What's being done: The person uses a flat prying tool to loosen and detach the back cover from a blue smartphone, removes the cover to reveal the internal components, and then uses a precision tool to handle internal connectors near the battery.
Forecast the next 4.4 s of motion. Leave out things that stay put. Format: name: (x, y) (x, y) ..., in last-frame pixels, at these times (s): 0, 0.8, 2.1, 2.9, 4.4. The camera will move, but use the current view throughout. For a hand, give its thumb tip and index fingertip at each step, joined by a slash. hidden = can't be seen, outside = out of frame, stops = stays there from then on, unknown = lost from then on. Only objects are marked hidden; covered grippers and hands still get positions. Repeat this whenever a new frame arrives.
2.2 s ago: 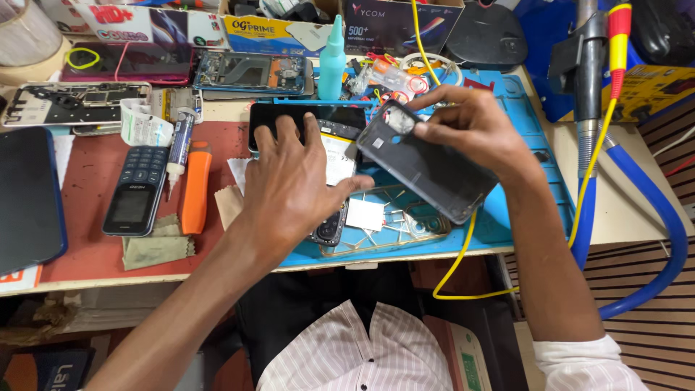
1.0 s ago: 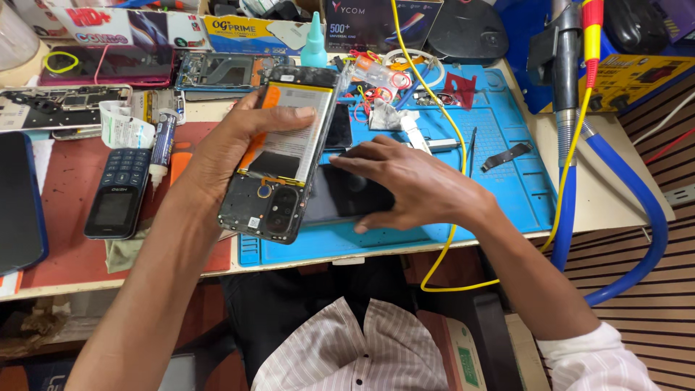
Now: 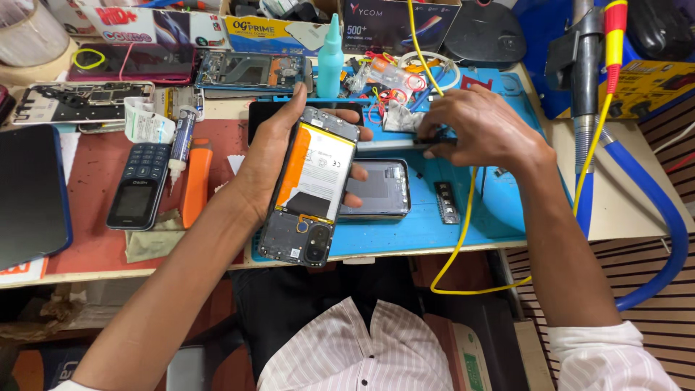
opened smartphone with exposed battery: (311, 187) (311, 188) (313, 194) (316, 196) (313, 202)
grey electric precision screwdriver: (396, 142) (377, 93) (451, 94) (451, 103) (449, 106)
left hand: (297, 83)/(357, 118) (298, 93)/(354, 122) (305, 99)/(351, 128) (304, 98)/(354, 133) (300, 99)/(356, 143)
right hand: (435, 158)/(429, 135) (404, 109)/(375, 100) (422, 108)/(433, 92) (418, 114)/(432, 101) (418, 114)/(428, 101)

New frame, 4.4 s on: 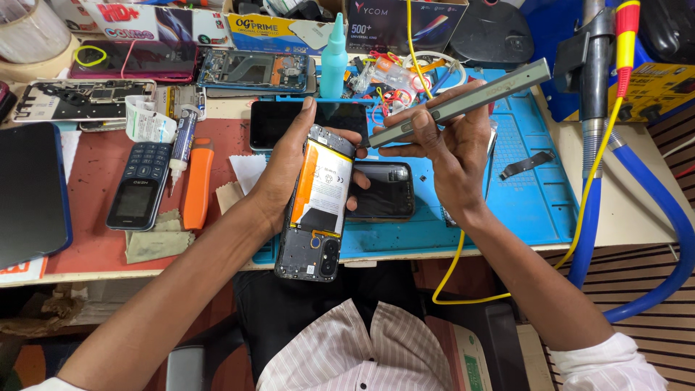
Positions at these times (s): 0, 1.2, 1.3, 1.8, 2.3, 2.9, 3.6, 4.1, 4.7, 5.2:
grey electric precision screwdriver: (456, 105) (471, 82) (430, 76) (376, 132) (396, 112) (450, 92) (442, 101) stops
left hand: (303, 97)/(360, 142) (299, 98)/(349, 137) (300, 99)/(351, 136) (296, 98)/(349, 136) (289, 95)/(342, 129) (287, 96)/(340, 132) (289, 98)/(341, 134) stops
right hand: (424, 113)/(434, 99) (449, 94)/(446, 88) (417, 111)/(413, 103) (371, 158)/(373, 145) (402, 149)/(372, 112) (423, 104)/(442, 81) (410, 117)/(431, 94) (408, 118)/(433, 107) (408, 116)/(431, 99) (408, 116)/(432, 101)

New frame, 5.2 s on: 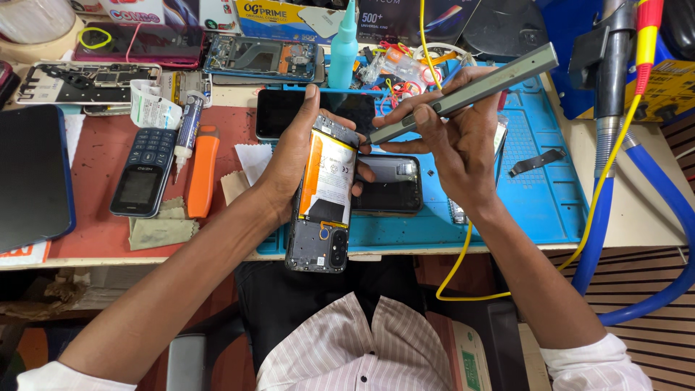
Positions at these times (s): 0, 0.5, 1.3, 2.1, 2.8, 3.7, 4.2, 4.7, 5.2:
grey electric precision screwdriver: (460, 97) (461, 95) (466, 96) (377, 145) (396, 134) (477, 74) (470, 89) stops
left hand: (303, 86)/(351, 128) (304, 84)/(351, 126) (304, 84)/(352, 125) (308, 90)/(357, 127) (300, 85)/(355, 120) (308, 84)/(369, 131) (314, 88)/(361, 132) (318, 86)/(361, 133) (322, 87)/(362, 134)
right hand: (426, 106)/(451, 91) (427, 106)/(450, 89) (430, 103)/(457, 92) (381, 154)/(378, 134) (395, 161)/(391, 142) (453, 85)/(482, 36) (430, 98)/(467, 70) (423, 101)/(465, 74) (426, 99)/(468, 76)

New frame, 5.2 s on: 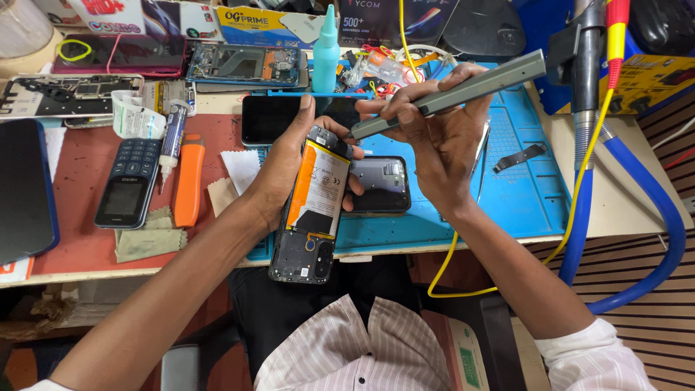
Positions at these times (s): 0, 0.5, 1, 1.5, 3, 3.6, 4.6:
grey electric precision screwdriver: (446, 98) (447, 99) (446, 103) (446, 103) (451, 104) (375, 130) (406, 89)
left hand: (301, 97)/(345, 140) (299, 95)/(345, 138) (299, 96)/(345, 138) (298, 95)/(346, 140) (298, 96)/(346, 141) (301, 97)/(354, 129) (290, 98)/(340, 140)
right hand: (404, 105)/(444, 82) (406, 107)/(445, 82) (405, 106)/(442, 93) (403, 107)/(442, 90) (405, 108)/(448, 84) (366, 156)/(369, 139) (410, 101)/(400, 72)

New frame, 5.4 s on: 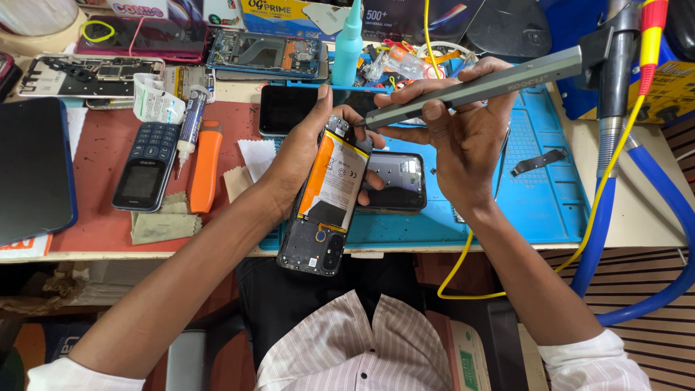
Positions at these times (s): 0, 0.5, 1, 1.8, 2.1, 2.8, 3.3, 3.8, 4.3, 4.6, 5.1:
grey electric precision screwdriver: (471, 90) (474, 91) (472, 95) (468, 95) (470, 94) (470, 95) (472, 94) (476, 94) (518, 66) (391, 123) (387, 127)
left hand: (318, 85)/(355, 134) (323, 85)/(357, 137) (325, 88)/(361, 142) (323, 91)/(358, 145) (324, 90)/(359, 144) (325, 89)/(359, 144) (325, 88)/(358, 143) (321, 88)/(360, 143) (322, 86)/(376, 133) (319, 89)/(376, 123) (324, 90)/(384, 130)
right hand: (434, 98)/(463, 77) (429, 101)/(463, 81) (426, 99)/(457, 89) (423, 98)/(452, 91) (424, 99)/(454, 89) (425, 99)/(450, 92) (427, 100)/(455, 83) (434, 100)/(461, 87) (487, 77)/(491, 61) (379, 148)/(382, 133) (381, 147)/(403, 144)

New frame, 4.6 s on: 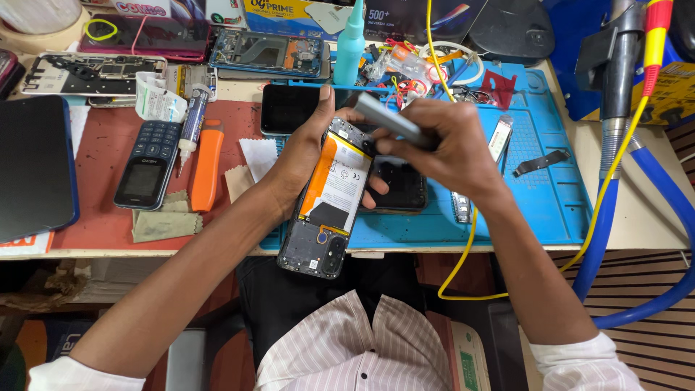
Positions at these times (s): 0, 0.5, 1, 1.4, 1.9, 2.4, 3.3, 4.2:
grey electric precision screwdriver: (393, 122) (389, 126) (407, 104) (472, 62) (465, 86) (461, 89) stops
left hand: (321, 87)/(379, 122) (326, 89)/(386, 129) (309, 82)/(361, 126) (316, 83)/(366, 130) (318, 83)/(355, 135) (322, 84)/(362, 133) stops
right hand: (382, 148)/(385, 132) (383, 146)/(405, 143) (424, 153)/(392, 110) (474, 75)/(462, 50) (429, 99)/(449, 84) (415, 103)/(442, 89) (416, 102)/(441, 75) (417, 103)/(441, 76)

